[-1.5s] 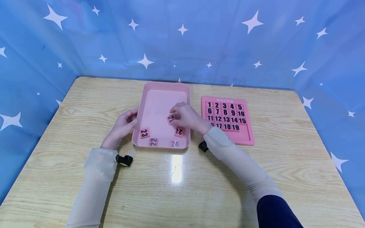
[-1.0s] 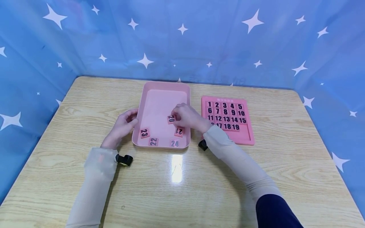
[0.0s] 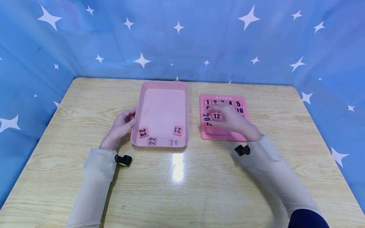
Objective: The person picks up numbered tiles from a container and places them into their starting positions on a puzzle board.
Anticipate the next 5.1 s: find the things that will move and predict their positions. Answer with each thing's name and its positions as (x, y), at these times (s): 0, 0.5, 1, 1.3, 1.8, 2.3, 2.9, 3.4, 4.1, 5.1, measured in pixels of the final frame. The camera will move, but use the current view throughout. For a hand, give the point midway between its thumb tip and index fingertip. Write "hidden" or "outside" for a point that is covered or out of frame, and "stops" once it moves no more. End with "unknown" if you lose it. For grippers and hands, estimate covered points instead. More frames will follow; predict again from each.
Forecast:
pink number 20 tile: (206, 117) (242, 124) (246, 131) (245, 132) (244, 131) (243, 129) (243, 125) stops
right hand: (212, 118) (248, 126) (253, 131) (252, 132) (251, 134) (249, 132) (250, 127) (244, 123) (189, 123) (173, 127)

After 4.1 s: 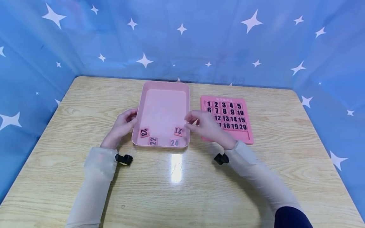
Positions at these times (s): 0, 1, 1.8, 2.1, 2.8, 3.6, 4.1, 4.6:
pink number 21 tile: (179, 131) hidden (171, 126) (171, 126) (195, 119) (217, 134) (216, 133) (215, 133)
right hand: (190, 123) (174, 128) (173, 128) (175, 128) (199, 121) (221, 137) stops

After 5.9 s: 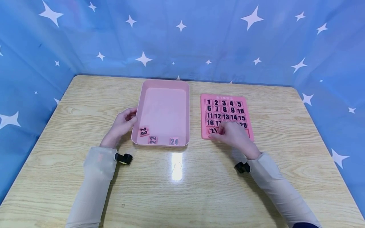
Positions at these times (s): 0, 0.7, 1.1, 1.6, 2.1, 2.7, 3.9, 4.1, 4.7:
pink number 22 tile: (153, 140) (153, 140) (153, 140) (153, 140) (153, 140) (153, 139) (187, 119) (200, 121) (223, 130)
right hand: (219, 137) (220, 134) (218, 127) (177, 130) (157, 139) (157, 139) (190, 121) (205, 123) (227, 132)

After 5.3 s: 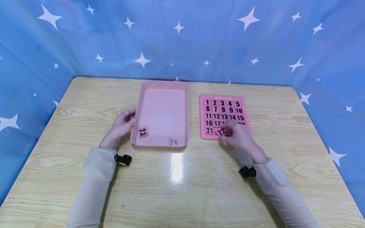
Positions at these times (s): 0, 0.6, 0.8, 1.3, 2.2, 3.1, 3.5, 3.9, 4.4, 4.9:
pink number 23 tile: (143, 132) (143, 132) (143, 132) (143, 132) (143, 132) (144, 133) (151, 127) (181, 118) (219, 126) (227, 133)
right hand: (225, 134) (225, 134) (226, 134) (223, 129) (153, 129) (150, 134) (156, 129) (187, 121) (225, 128) (234, 135)

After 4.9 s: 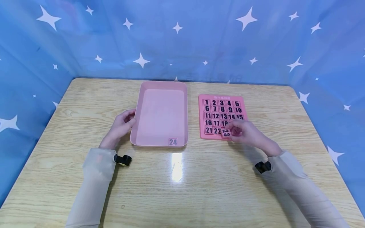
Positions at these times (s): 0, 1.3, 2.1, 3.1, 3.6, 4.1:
pink number 24 tile: (173, 142) (173, 142) (173, 142) (172, 141) (171, 135) (184, 128)
right hand: (233, 134) (231, 135) (232, 130) (177, 142) (175, 138) (186, 130)

